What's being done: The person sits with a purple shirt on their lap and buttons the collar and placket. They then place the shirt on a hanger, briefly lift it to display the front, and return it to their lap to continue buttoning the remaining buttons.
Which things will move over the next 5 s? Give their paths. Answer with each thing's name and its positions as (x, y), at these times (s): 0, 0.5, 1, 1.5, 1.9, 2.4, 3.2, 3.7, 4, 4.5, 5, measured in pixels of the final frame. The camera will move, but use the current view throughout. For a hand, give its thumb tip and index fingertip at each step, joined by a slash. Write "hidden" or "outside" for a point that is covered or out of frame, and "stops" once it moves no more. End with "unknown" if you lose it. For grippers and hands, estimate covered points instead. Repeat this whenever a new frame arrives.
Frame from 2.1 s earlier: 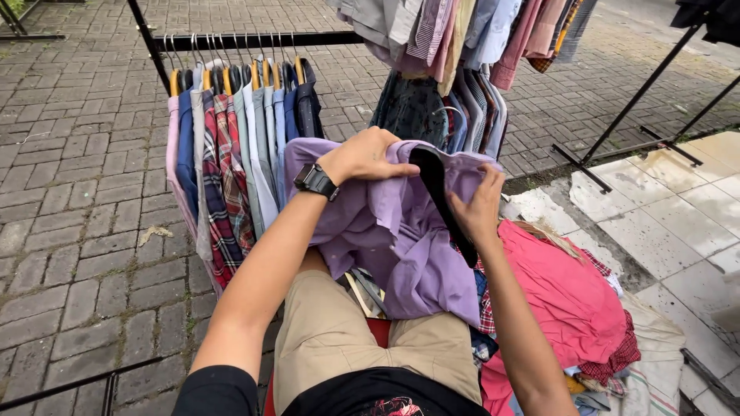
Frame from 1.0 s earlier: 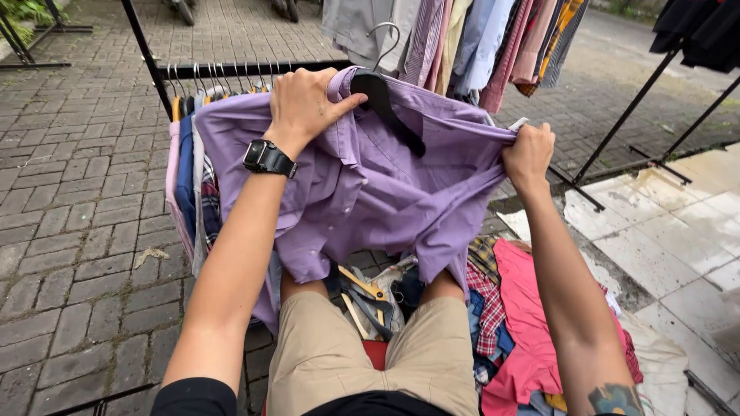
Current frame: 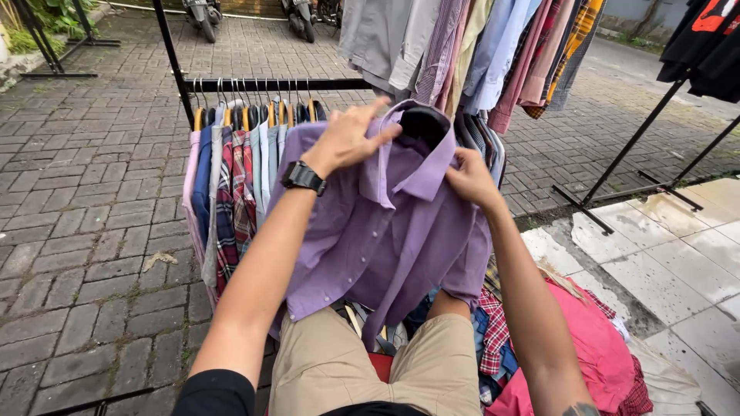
purple button-up shirt: (382, 225) (401, 175) (412, 206) (414, 208) (413, 225) (407, 207) (387, 213) (384, 209) (399, 229) (406, 257) (412, 229)
black plastic hanger: (419, 121) (452, 43) (460, 74) (455, 75) (425, 121) (456, 78) (411, 56) (426, 93) (453, 100) (415, 143) (485, 106)
left hand: (402, 126)/(392, 103) (385, 16)/(377, 27) (393, 99)/(386, 77) (398, 103)/(399, 79) (383, 106)/(380, 105) (376, 88)/(385, 80) (366, 89)/(341, 108) (370, 79)/(351, 108) (388, 136)/(369, 95) (401, 85)/(394, 110) (346, 142)/(337, 133)
right hand: (431, 162)/(432, 162) (466, 105)/(463, 87) (481, 106)/(478, 116) (478, 118)/(480, 115) (446, 161)/(443, 139) (469, 119)/(470, 101) (476, 144)/(467, 133) (435, 135)/(436, 131) (459, 132)/(460, 119) (433, 169)/(443, 168) (495, 130)/(502, 147)

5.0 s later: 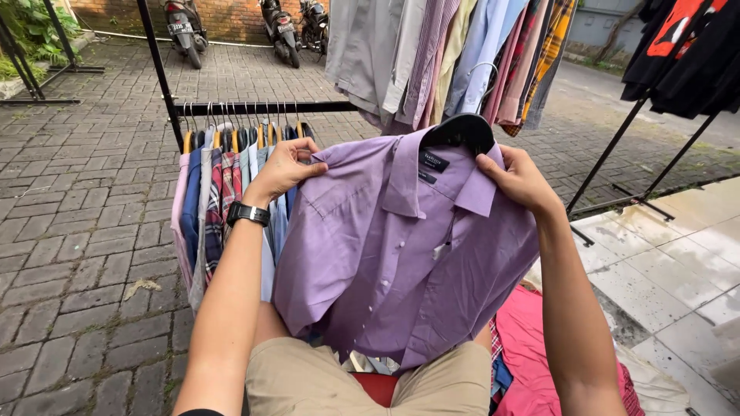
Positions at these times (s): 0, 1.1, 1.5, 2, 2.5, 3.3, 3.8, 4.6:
purple button-up shirt: (399, 248) (409, 237) (399, 198) (422, 220) (409, 199) (369, 351) (358, 352) (350, 347)
black plastic hanger: (462, 132) (474, 126) (479, 98) (491, 129) (533, 169) (464, 341) (453, 334) (453, 334)
left hand: (333, 167)/(324, 159) (380, 117)/(380, 109) (413, 231)/(364, 174) (437, 247)/(440, 248) (354, 130)/(364, 124) (331, 346)/(355, 310) (394, 336)/(400, 328) (393, 326)/(389, 327)
right hand: (473, 153)/(480, 168) (483, 158)/(480, 166) (479, 119)/(470, 136) (493, 148)/(485, 166) (525, 183)/(512, 190) (465, 341)/(477, 342) (402, 362)/(400, 341) (400, 353)/(395, 343)

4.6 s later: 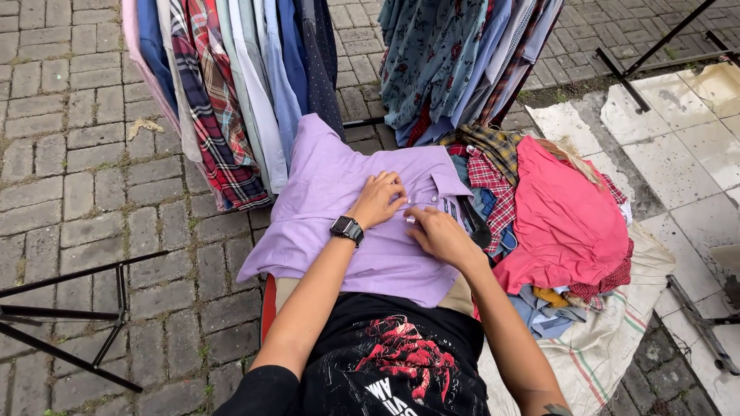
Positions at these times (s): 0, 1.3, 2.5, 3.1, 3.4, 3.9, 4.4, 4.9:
left hand: (407, 200)/(403, 200) (418, 189)/(416, 192) (411, 202)/(410, 194) (407, 203)/(408, 196) (412, 212)/(412, 200) (404, 207)/(413, 181) (405, 206)/(409, 196) (405, 204)/(408, 197)
right hand: (412, 231)/(407, 221) (421, 230)/(425, 224) (410, 214)/(409, 212) (411, 205)/(407, 201) (410, 206)/(407, 201) (412, 202)/(407, 199) (413, 203)/(407, 200) (413, 207)/(409, 193)

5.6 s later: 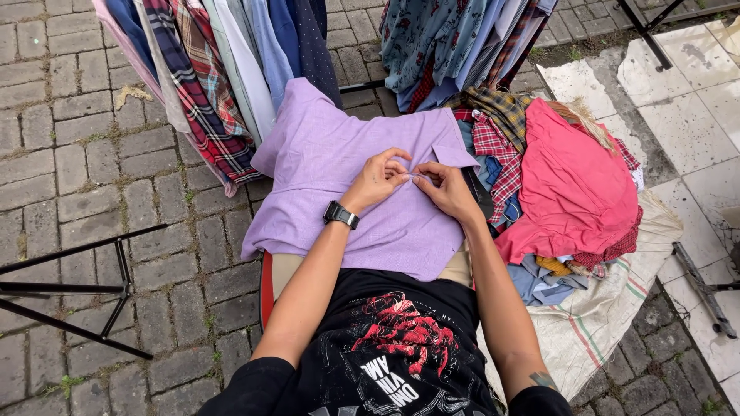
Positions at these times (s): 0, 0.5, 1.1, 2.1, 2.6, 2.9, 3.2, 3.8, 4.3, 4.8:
left hand: (409, 178)/(413, 157) (414, 176)/(420, 149) (423, 177)/(434, 152) (415, 196)/(422, 180) (422, 195)/(423, 190) (421, 181)/(424, 178) (417, 175)/(423, 170) (414, 179)/(414, 175) (412, 178)/(416, 174) (410, 179)/(412, 180)
right hand: (414, 180)/(410, 175) (422, 178)/(420, 171) (432, 175)/(426, 171) (423, 191)/(413, 181) (423, 211)/(422, 209) (428, 199)/(419, 194) (423, 177)/(419, 174) (417, 177)/(415, 172) (413, 183)/(416, 178) (418, 179)/(418, 174)

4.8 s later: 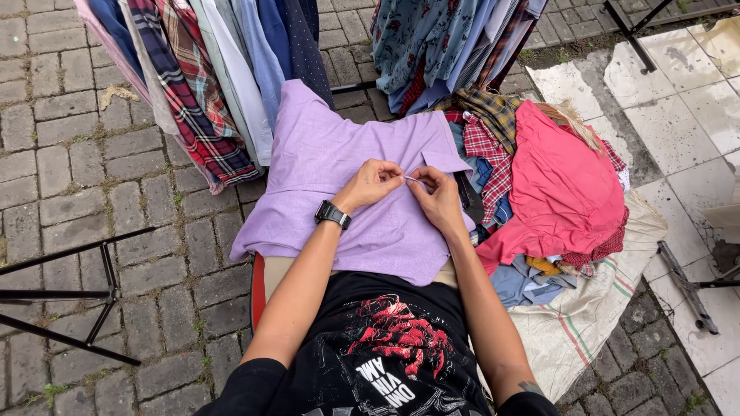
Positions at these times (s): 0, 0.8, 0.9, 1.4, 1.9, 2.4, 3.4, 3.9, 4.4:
right hand: (410, 181)/(410, 176) (410, 178)/(408, 169) (409, 183)/(404, 174) (415, 205)/(413, 201) (422, 195)/(411, 190) (411, 184)/(405, 179) (409, 188)/(403, 180) (412, 182)/(407, 177) (412, 186)/(412, 179)

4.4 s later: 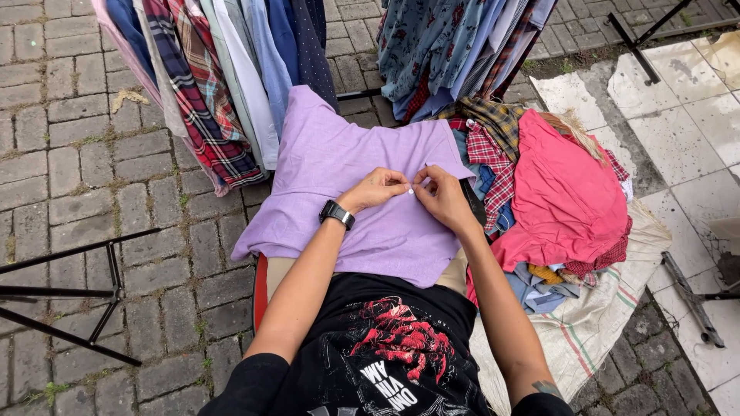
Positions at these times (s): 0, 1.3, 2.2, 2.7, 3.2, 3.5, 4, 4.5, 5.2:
left hand: (409, 188)/(414, 188) (376, 190)/(375, 189) (379, 194)/(382, 191) (376, 196)/(382, 174) (374, 199)/(381, 176) (374, 202)/(381, 186) (376, 197)/(380, 192) (378, 192)/(383, 182) (375, 205)/(374, 206)
right hand: (415, 189)/(414, 183) (385, 218)/(383, 207) (380, 212)/(377, 208) (382, 210)/(375, 205) (383, 206)/(378, 199) (383, 207)/(378, 199) (382, 205)/(377, 201) (383, 203)/(380, 199) (382, 217)/(381, 209)

